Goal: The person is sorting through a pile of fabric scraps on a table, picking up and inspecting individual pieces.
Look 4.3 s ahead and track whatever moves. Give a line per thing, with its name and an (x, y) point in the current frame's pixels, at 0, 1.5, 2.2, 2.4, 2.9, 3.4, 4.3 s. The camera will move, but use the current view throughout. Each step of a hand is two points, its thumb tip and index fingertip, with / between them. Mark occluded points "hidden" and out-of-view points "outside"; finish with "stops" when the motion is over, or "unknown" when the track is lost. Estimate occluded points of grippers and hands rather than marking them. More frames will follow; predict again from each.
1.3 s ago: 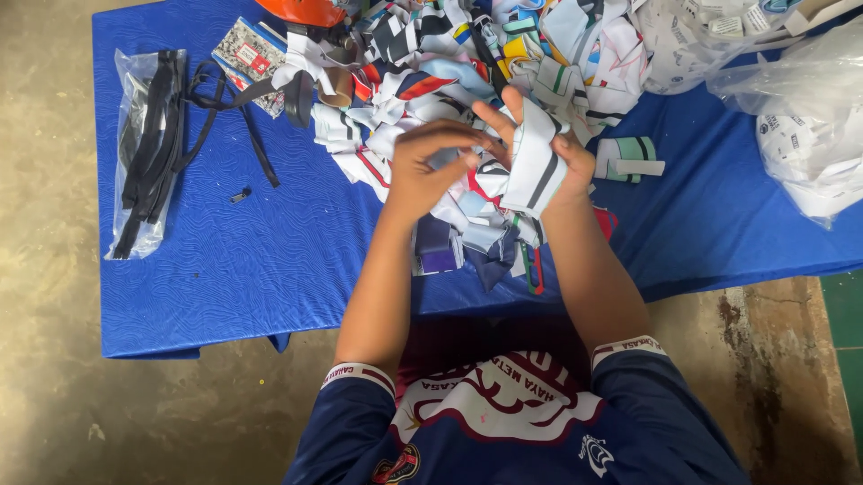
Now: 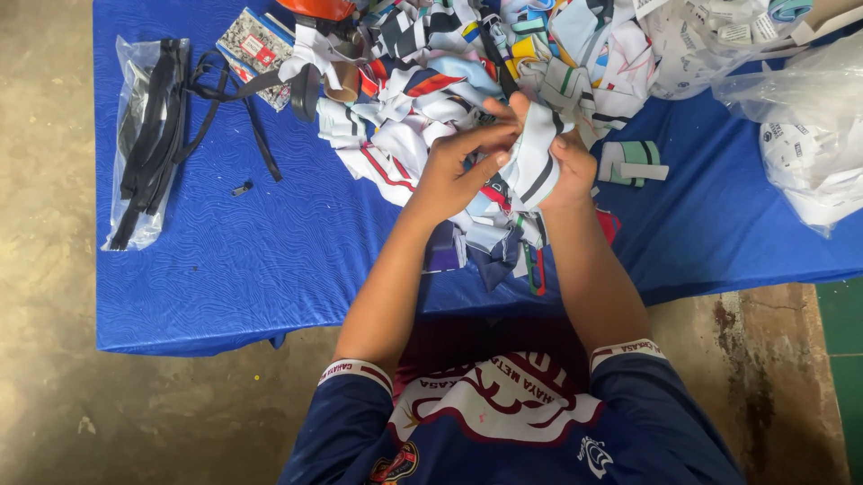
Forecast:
white fabric strip with black stripe: (535, 159) (531, 137) (538, 135) (554, 129) (524, 132) (513, 134) (498, 135)
left hand: (508, 156)/(518, 130) (454, 186)/(442, 197) (433, 180)/(454, 172) (442, 168)/(449, 176) (481, 133)/(482, 113) (499, 147)/(488, 122) (487, 144)/(471, 152)
right hand: (553, 141)/(516, 99) (585, 93)/(569, 91) (617, 108)/(609, 94) (634, 101)/(623, 85) (547, 115)/(534, 102) (529, 121)/(519, 95) (494, 125)/(494, 104)

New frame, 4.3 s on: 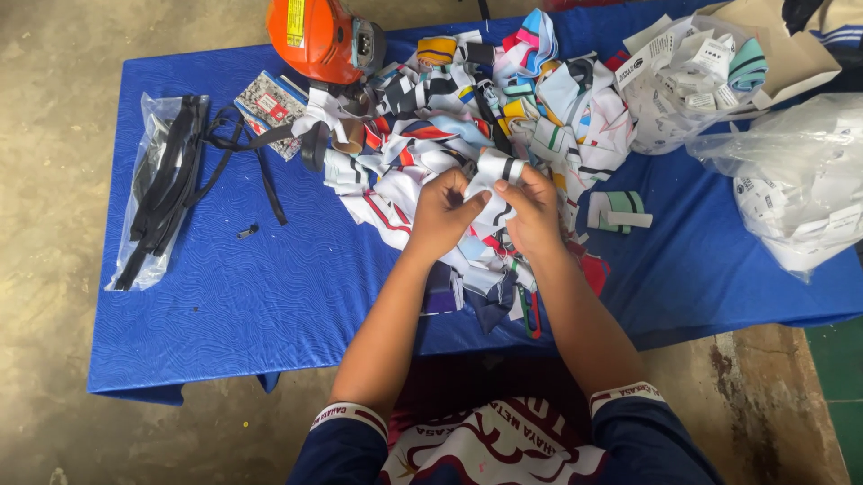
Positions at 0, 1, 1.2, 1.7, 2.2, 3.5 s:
left hand: (485, 194)/(470, 201) (487, 190)/(493, 182) (485, 192)/(489, 188) (496, 191)/(496, 180) (501, 225)/(510, 215) (474, 234)/(476, 244)
right hand: (491, 178)/(491, 159) (492, 183)/(488, 173) (491, 183)/(486, 181) (490, 181)/(485, 188) (502, 169)/(493, 180) (535, 161)/(534, 145)

